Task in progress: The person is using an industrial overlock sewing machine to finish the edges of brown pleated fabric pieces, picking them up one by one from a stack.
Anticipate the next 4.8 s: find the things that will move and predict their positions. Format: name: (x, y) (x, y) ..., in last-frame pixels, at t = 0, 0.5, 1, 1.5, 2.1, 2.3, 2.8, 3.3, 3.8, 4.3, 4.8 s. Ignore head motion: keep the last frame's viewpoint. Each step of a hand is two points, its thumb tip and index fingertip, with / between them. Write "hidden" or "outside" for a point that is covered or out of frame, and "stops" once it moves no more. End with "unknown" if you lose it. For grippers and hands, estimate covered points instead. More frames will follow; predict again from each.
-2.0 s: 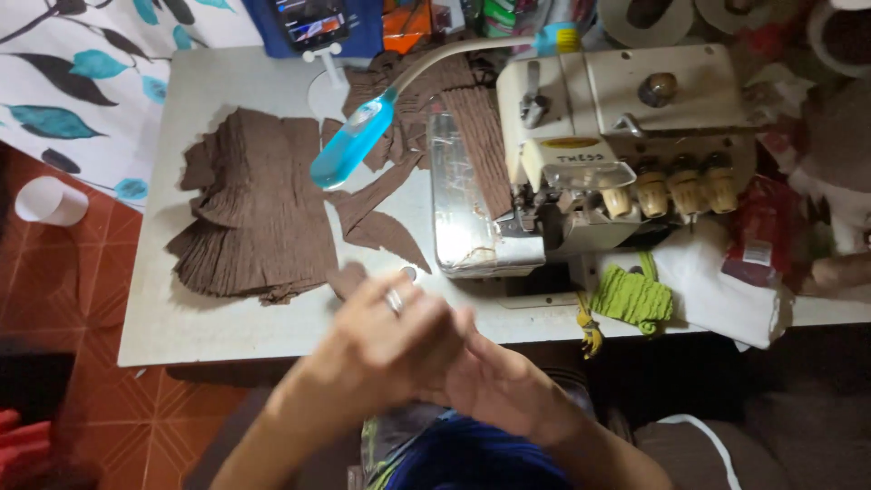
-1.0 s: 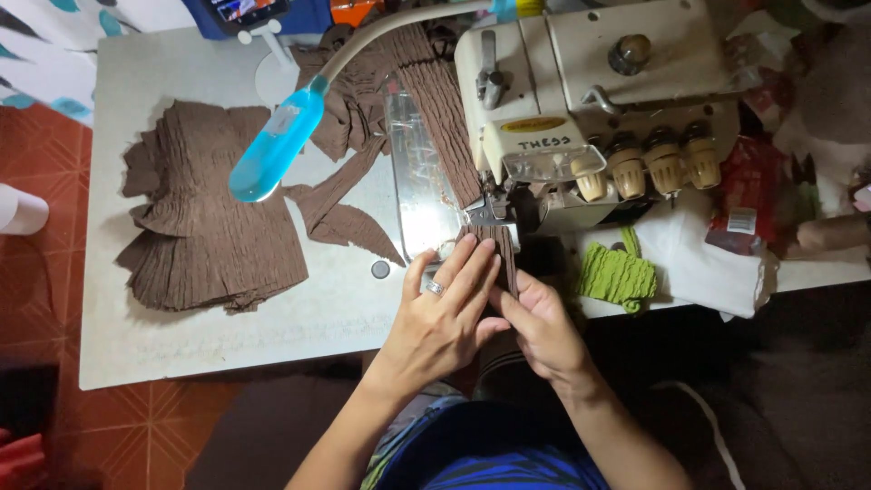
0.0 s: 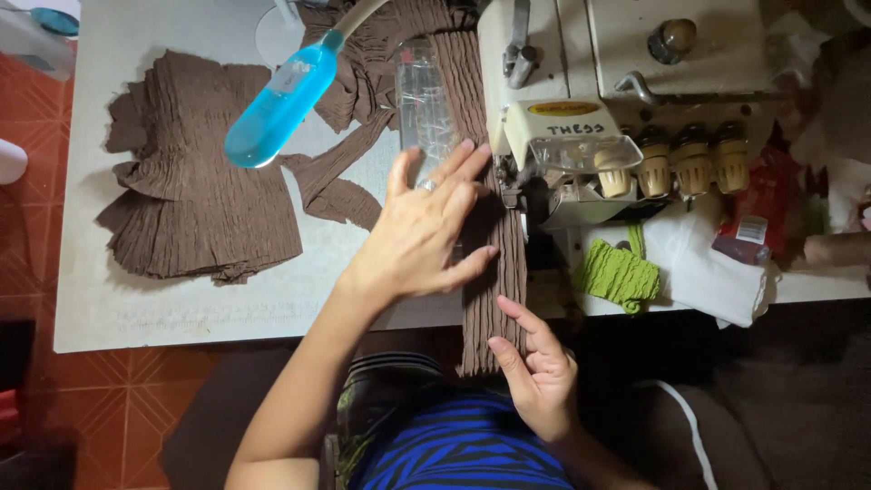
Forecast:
brown pleated fabric strip: (495, 279) (491, 224) (474, 149) (459, 108) stops
brown pleated fabric strip: hidden hidden hidden hidden (242, 179) (240, 179) (208, 221) (467, 301) (493, 294) (506, 269) (503, 282)
brown pleated fabric strip: (461, 95) (463, 46) hidden hidden hidden hidden hidden hidden hidden hidden hidden
left hand: (496, 250)/(474, 200) (487, 154)/(482, 93) (467, 70)/(461, 27) (296, 197)/(278, 172) (232, 249)/(238, 243) (230, 247)/(225, 249) (289, 271)/(316, 259) (499, 425)/(498, 409) (474, 339)/(480, 282) (508, 319)/(505, 252) (509, 285)/(503, 213)
right hand: (495, 341)/(502, 299) (501, 308)/(509, 268) (506, 254)/(496, 223) (481, 326)/(473, 277) (433, 387)/(409, 363) (427, 384)/(405, 362) (365, 270)/(315, 282) (449, 212)/(413, 194) (494, 276)/(476, 284) (494, 275)/(474, 252) (493, 347)/(524, 294)

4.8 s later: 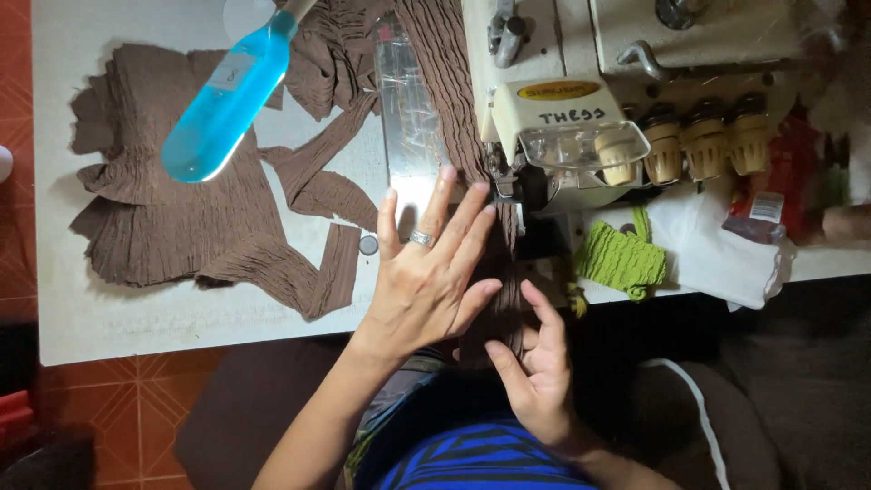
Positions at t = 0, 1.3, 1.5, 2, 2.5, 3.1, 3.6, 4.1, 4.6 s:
brown pleated fabric strip: (498, 279) (486, 219) (472, 169) (439, 101) (447, 86) stops
brown pleated fabric strip: (293, 283) (293, 283) (293, 283) (293, 283) (292, 296) (317, 320) (462, 312) (455, 359) (470, 340)
left hand: (504, 284)/(495, 205) (472, 115)/(449, 25) (459, 66)/outside (352, 1)/outside (341, 302)/(302, 278) (420, 400)/(427, 375) (487, 479)/(509, 456) (447, 344)/(495, 337) (465, 308)/(475, 294)
right hand: (491, 344)/(522, 287) (491, 311)/(499, 272) (485, 283)/(490, 238) (475, 256)/(478, 196) (458, 354)/(437, 329) (434, 314)/(396, 336) (455, 243)/(439, 209) (489, 367)/(474, 348) (494, 330)/(486, 307)

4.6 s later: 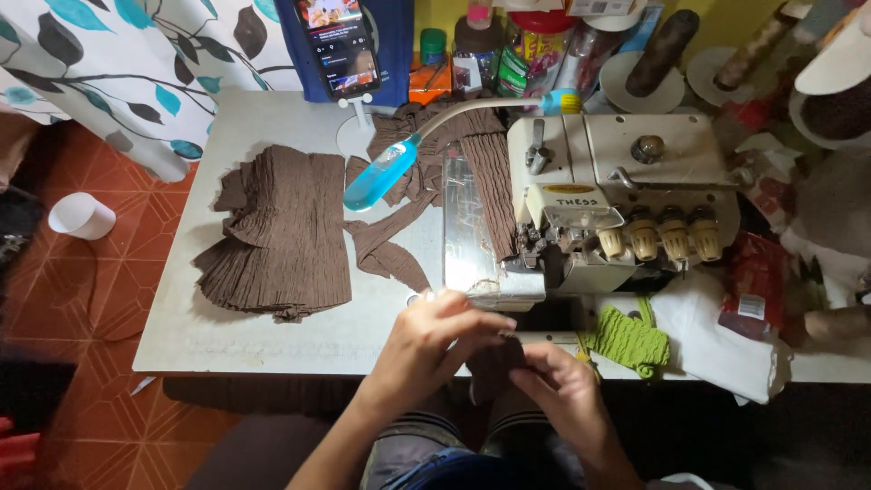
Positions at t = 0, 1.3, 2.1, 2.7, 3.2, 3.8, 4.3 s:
brown pleated fabric strip: (495, 365) (516, 318) (503, 249) (487, 197) (481, 189) stops
left hand: (494, 331)/(502, 323) (517, 302)/(513, 261) (505, 205)/(485, 167) (465, 141)/(452, 165) (466, 361)/(474, 318) (377, 320)/(360, 297) (307, 289)/(315, 288)
right hand: (513, 374)/(508, 354) (512, 376)/(518, 344) (519, 324)/(524, 298) (522, 313)/(521, 283) (455, 411)/(494, 368) (447, 411)/(437, 382) (436, 414)/(425, 387)

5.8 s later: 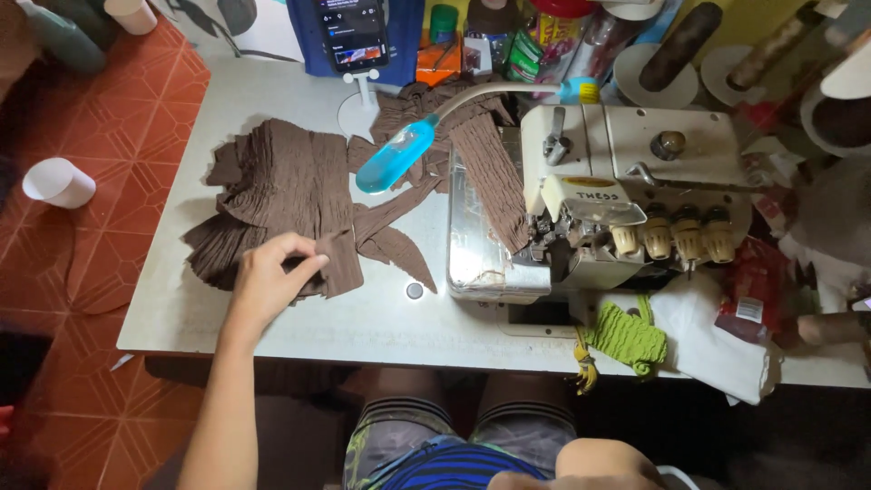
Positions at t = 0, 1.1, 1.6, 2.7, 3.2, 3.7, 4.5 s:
brown pleated fabric strip: (336, 231) (528, 272) (529, 306) (526, 297) (512, 221) (503, 185) (508, 171)
left hand: (322, 262)/(317, 260) (532, 407)/(534, 338) (532, 346)/(525, 291) (528, 271)/(517, 199) (515, 188)/(502, 131) (475, 129)/(463, 140) (350, 297)/(347, 289)
right hand: outside (509, 291)/(489, 273) (510, 356)/(498, 348) (519, 370)/(529, 331) (520, 309)/(523, 276) (499, 301)/(514, 250) (491, 400)/(474, 371)

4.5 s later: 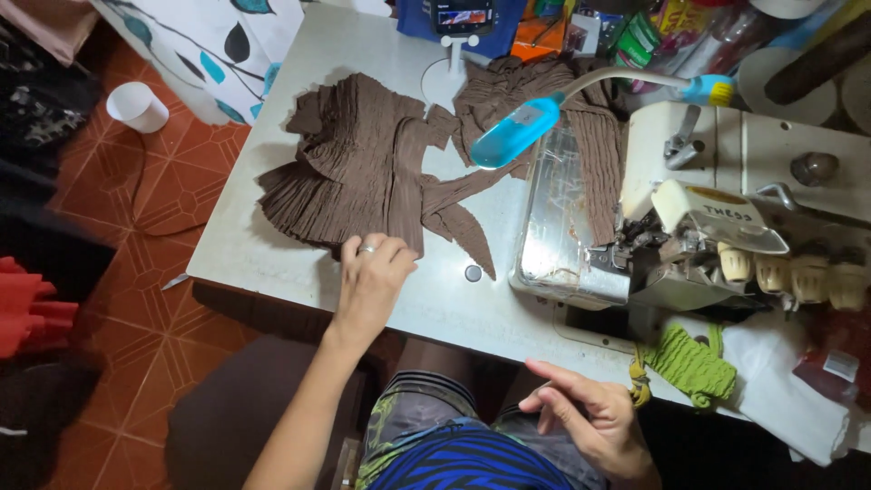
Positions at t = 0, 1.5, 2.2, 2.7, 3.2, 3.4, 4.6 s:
brown pleated fabric strip: (406, 191) (580, 312) (604, 320) (602, 306) (600, 266) (600, 231) (597, 175)
left hand: (410, 265)/(410, 258) (610, 263)/(593, 261) (594, 310)/(620, 272) (609, 294)/(615, 225) (616, 206)/(606, 151) (612, 183)/(601, 133) (414, 260)/(412, 233)
right hand: (545, 397)/(531, 364) (563, 361)/(560, 345) (583, 373)/(602, 334) (577, 374)/(597, 337) (583, 345)/(602, 312) (591, 320)/(605, 290) (580, 359)/(572, 336)

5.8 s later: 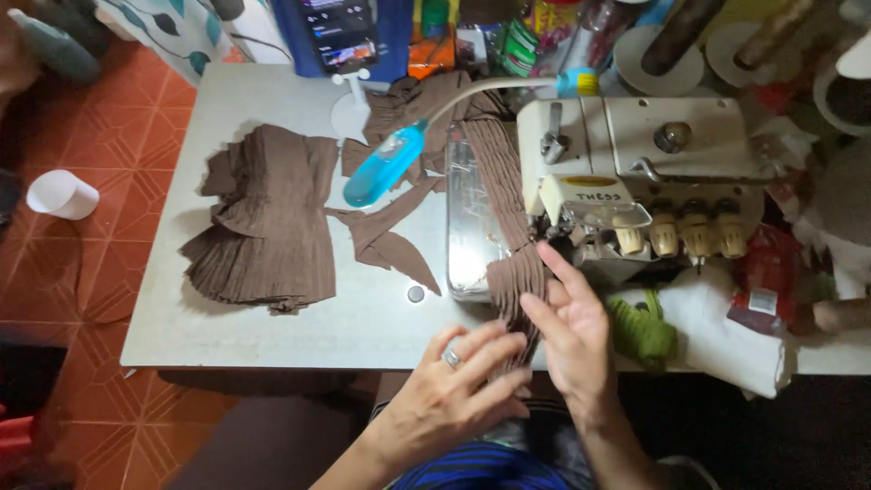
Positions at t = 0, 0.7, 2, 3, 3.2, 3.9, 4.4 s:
brown pleated fabric strip: (520, 293) (538, 302) (516, 234) (501, 175) stops
left hand: (527, 398)/(525, 368) (526, 314)/(536, 275) (516, 198)/(501, 141) (358, 176)/(353, 160) (266, 215)/(246, 200) (316, 282)/(314, 285) (270, 227)/(243, 204)
right hand: (524, 299)/(539, 246) (529, 347)/(566, 294) (525, 331)/(531, 302) (529, 359)/(520, 323) (537, 364)/(523, 337) (509, 388)/(495, 362) (505, 393)/(489, 367)

